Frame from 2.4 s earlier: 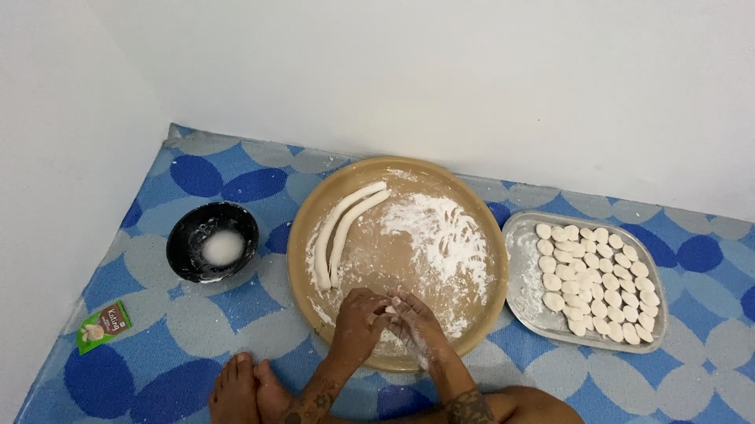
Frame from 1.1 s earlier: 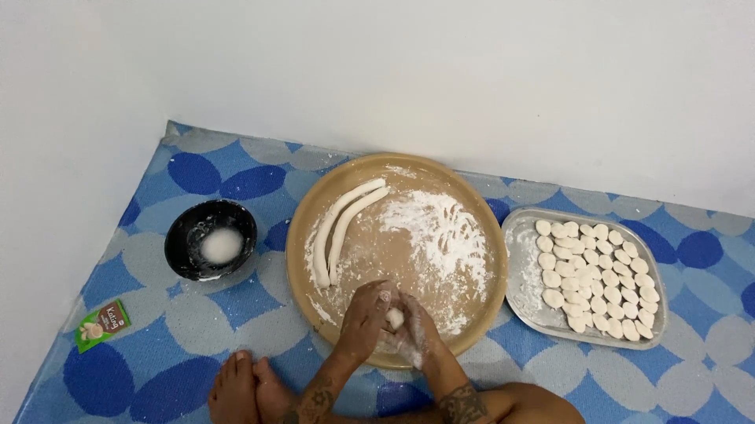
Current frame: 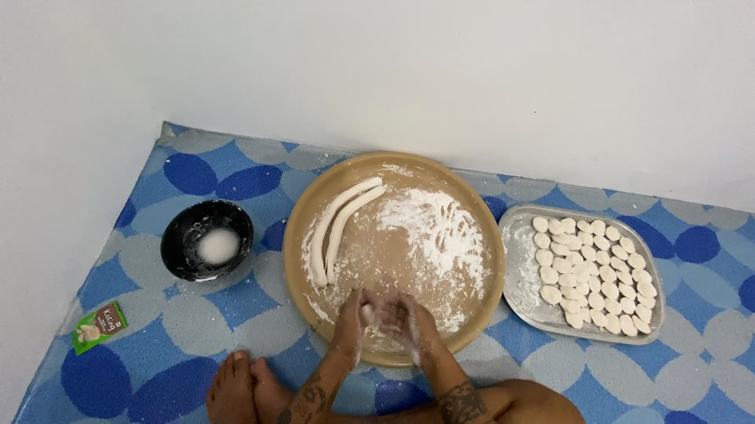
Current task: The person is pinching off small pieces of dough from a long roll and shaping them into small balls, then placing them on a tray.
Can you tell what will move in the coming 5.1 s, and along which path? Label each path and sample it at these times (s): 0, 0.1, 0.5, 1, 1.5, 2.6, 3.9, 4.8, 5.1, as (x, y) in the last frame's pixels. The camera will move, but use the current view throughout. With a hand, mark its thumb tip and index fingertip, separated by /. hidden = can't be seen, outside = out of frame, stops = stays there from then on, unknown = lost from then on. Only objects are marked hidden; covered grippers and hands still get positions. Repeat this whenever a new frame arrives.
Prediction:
small white dough disc: (368, 314) (385, 307) (428, 301) (415, 301) (400, 301) (389, 298) (390, 299) (384, 296) (382, 298)
left hand: (355, 288)/(373, 308) (363, 287)/(392, 293) (383, 335)/(373, 346) (381, 349)/(365, 346) (385, 317)/(382, 296) (379, 311)/(383, 292) (379, 304)/(380, 306) (373, 308)/(375, 309) (373, 304)/(375, 304)
right hand: (401, 292)/(386, 298) (398, 291)/(381, 298) (442, 283)/(424, 280) (463, 274)/(435, 285) (418, 285)/(403, 279) (402, 303)/(395, 287) (396, 302)/(393, 294) (393, 308)/(390, 291) (388, 311)/(386, 291)

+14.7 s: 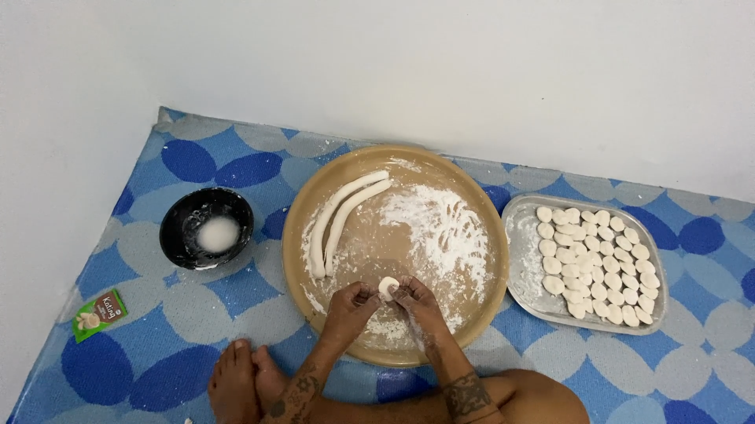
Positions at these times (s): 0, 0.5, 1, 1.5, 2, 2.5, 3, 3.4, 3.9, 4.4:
small white dough disc: (388, 287) (385, 289) (388, 284) (397, 284) (506, 300) (558, 306) (552, 296) (576, 307) stops
long white dough roll: (343, 211) (343, 211) (343, 211) (343, 211) (343, 211) (343, 211) (343, 211) (343, 211) (343, 211) (361, 213)
left hand: (379, 301)/(378, 299) (375, 297)/(376, 295) (374, 293)/(376, 293) (387, 292)/(393, 285) (508, 298)/(508, 291) (562, 293)/(559, 292) (556, 287)/(550, 281) (513, 287)/(513, 281) (353, 281)/(349, 257) (361, 275)/(351, 254)
right hand: (394, 289)/(395, 286) (391, 288)/(391, 286) (394, 285)/(396, 282) (412, 295)/(409, 285) (534, 303)/(530, 295) (593, 299)/(589, 296) (590, 297)/(589, 294) (551, 283)/(546, 283) (411, 318)/(406, 311) (399, 302)/(396, 296)

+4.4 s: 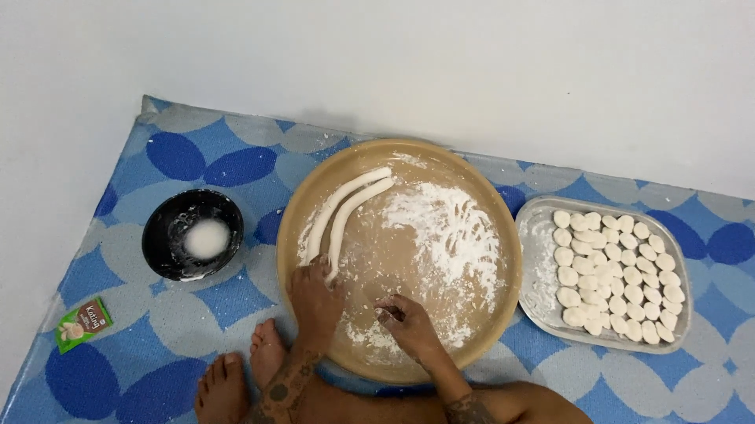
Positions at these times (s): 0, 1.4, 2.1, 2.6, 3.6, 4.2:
bunch of small dough bits: hidden (380, 290) (393, 290) (393, 294) (412, 296) (418, 290)
left hand: (338, 284)/(327, 261) (348, 286)/(346, 280) (352, 293)/(346, 279) (352, 273)/(347, 269) (372, 310)/(368, 294) (370, 320)/(371, 307)
right hand: (378, 315)/(375, 308) (375, 289)/(373, 286) (395, 285)/(388, 277) (392, 277)/(388, 283) (412, 279)/(411, 280) (430, 271)/(423, 274)

